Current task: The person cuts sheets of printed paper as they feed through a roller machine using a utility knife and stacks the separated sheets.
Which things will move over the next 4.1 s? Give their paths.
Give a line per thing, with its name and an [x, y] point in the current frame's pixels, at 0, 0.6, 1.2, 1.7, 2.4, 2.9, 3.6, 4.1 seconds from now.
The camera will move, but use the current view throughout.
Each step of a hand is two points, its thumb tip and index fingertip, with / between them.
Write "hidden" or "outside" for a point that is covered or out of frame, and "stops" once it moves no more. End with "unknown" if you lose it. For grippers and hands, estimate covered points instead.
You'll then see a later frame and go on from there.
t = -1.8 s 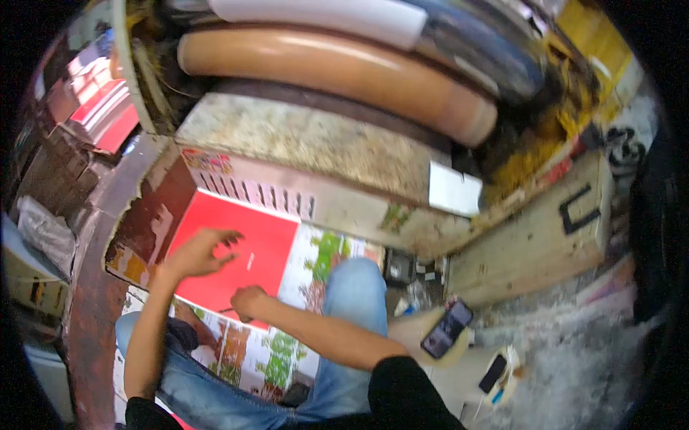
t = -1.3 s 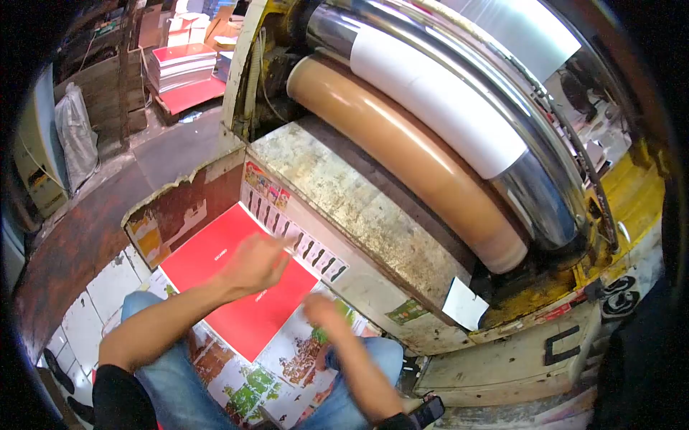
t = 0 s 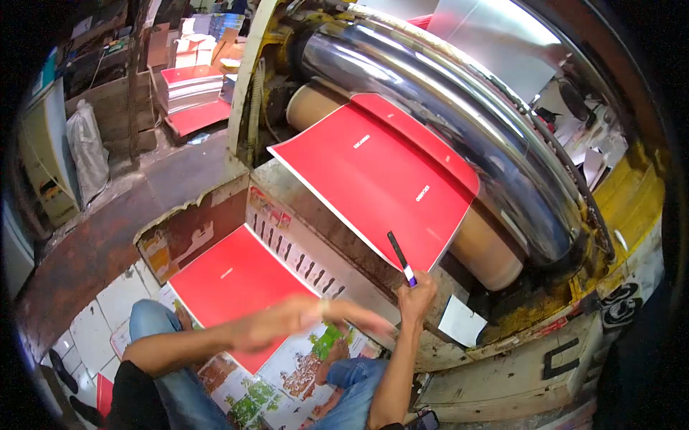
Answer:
purple-handled utility knife: [406, 269] [408, 284] [410, 297] [393, 274] [428, 282] [443, 295] [456, 260] [447, 277]
red printed sheet: [377, 181] [426, 229] [421, 228] [401, 250] [381, 258] [362, 257] [344, 270] [323, 279]
left hand: [310, 314]/[375, 321] [311, 283]/[328, 278] [365, 268]/[359, 273] [354, 281]/[349, 280] [336, 299]/[326, 305] [319, 317]/[317, 314] [302, 343]/[302, 342] [286, 360]/[284, 357]
right hand: [413, 284]/[414, 280] [401, 288]/[404, 286] [394, 292]/[397, 293] [392, 275]/[390, 285] [429, 279]/[424, 283] [448, 290]/[443, 288] [458, 254]/[452, 255] [449, 274]/[443, 272]

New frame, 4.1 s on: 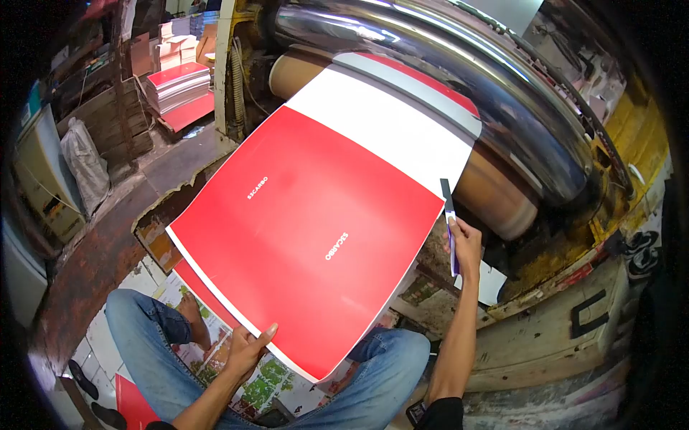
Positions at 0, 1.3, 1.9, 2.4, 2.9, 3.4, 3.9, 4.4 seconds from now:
purple-handled utility knife: [451, 224] [455, 242] hidden hidden [414, 295] [406, 322] [487, 393] [485, 392]
red printed sheet: [299, 231] [261, 278] [167, 400] outside [157, 425] stops
white sheet: [388, 131] [362, 146] [328, 167] [304, 183] [339, 225] [340, 242] [319, 238] [306, 253]
left hand: [274, 329]/[275, 325] [229, 386]/[230, 384] unknown
right hand: [453, 219]/[447, 219] [437, 232]/[431, 240] unknown

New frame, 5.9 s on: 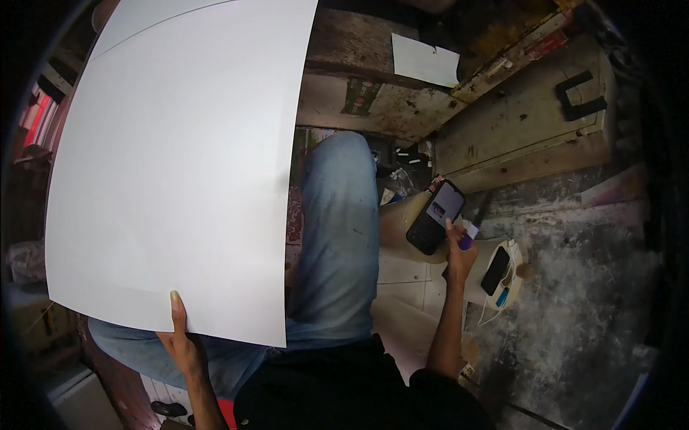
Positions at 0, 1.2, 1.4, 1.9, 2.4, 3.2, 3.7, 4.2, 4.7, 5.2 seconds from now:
purple-handled utility knife: [468, 234] [484, 228] [486, 218] [385, 49] [321, 50] [326, 46] [318, 35] outside outside [371, 14]
white sheet: [172, 183] [181, 153] [179, 143] [122, 148] [122, 170] [114, 180] [115, 206] [53, 299] [174, 410] [165, 394]
white sheet: [145, 16] [145, 16] [145, 16] [145, 16] [145, 16] [145, 16] outside outside hidden outside
left hand: [176, 304]/[170, 291] [179, 314]/[177, 298] [179, 314]/[177, 300] [184, 312]/[178, 300] [189, 318]/[186, 308] [188, 325]/[184, 311] [189, 328]/[184, 314] [155, 379]/[149, 369] [251, 420]/[254, 421] unknown
right hand: [446, 225]/[454, 230] [493, 218]/[478, 223] [489, 209]/[480, 213] [389, 47]/[383, 50] [320, 45]/[317, 52] [324, 56]/[325, 63] [322, 35]/[303, 8] outside outside unknown

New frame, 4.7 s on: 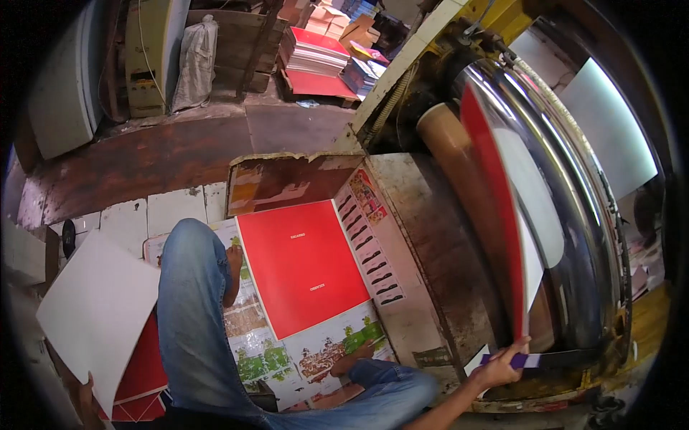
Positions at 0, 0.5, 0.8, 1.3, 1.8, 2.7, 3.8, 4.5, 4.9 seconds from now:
purple-handled utility knife: [527, 360] [503, 371] [490, 376] [475, 374] [479, 392] [462, 352] [454, 349] [464, 359] [484, 374]
white sheet: [95, 312] [118, 313] [139, 314] stops
white sheet: [517, 231] [506, 252] [499, 264] [470, 283] [442, 263] [432, 260] [435, 263] [412, 272] [407, 275]

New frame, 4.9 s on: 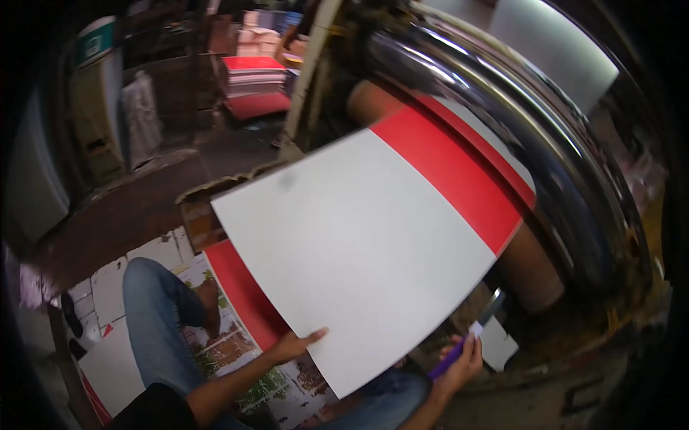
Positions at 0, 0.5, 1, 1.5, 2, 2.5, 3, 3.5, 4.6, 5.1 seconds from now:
purple-handled utility knife: [469, 335] [464, 335] [464, 320] [464, 328] [482, 319] [496, 289] [491, 296] [496, 288] [502, 293] [498, 298]
white sheet: [350, 256] [344, 247] [358, 253] [359, 254] [337, 261] [345, 265] [340, 274] [326, 277] [117, 375] [107, 359]
left hand: [324, 331]/[321, 325] [321, 332]/[321, 327] [323, 331]/[318, 331] [316, 330]/[312, 333] [301, 349]/[301, 345] [293, 356]/[292, 346] [282, 359]/[283, 347] [269, 355]/[266, 344] [159, 413]/[158, 414] [117, 248]/[117, 252]
right hand: [473, 335]/[467, 334] [473, 335]/[464, 333] [473, 321]/[461, 322] [475, 327]/[466, 327] [487, 315]/[478, 316] [499, 285]/[489, 287] [490, 292]/[480, 296] [481, 269]/[477, 273] [502, 270]/[499, 267] [494, 273]/[492, 273]

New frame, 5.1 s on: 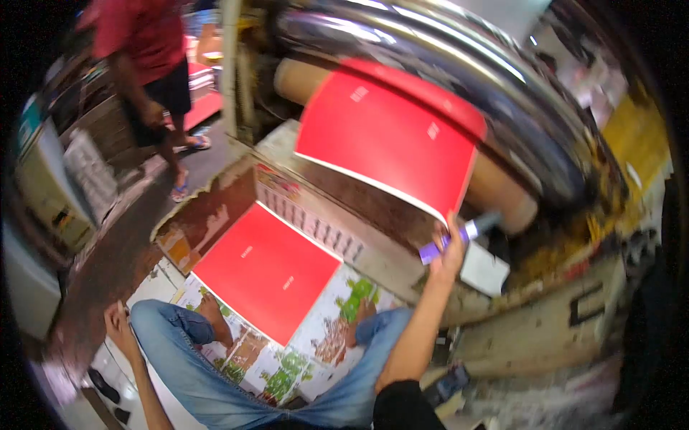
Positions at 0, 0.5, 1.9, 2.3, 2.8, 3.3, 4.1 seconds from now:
purple-handled utility knife: [461, 236] [459, 237] [447, 238] [460, 248] [494, 336] [482, 393] [482, 384]
red printed sheet: [388, 140] [384, 139] [376, 160] [368, 162] [357, 180] [347, 190] [327, 211]
left hand: [122, 309]/[124, 312] [302, 158]/[316, 170] [313, 175]/[318, 168] [345, 196]/[344, 194] [336, 215]/[334, 209] [323, 237]/[321, 231] [294, 269]/[297, 262]
right hand: [451, 215]/[449, 215] [444, 223]/[442, 231] [426, 239]/[430, 237] [447, 232]/[439, 248] [483, 323]/[477, 325] [475, 383]/[471, 386] [467, 376]/[471, 379]

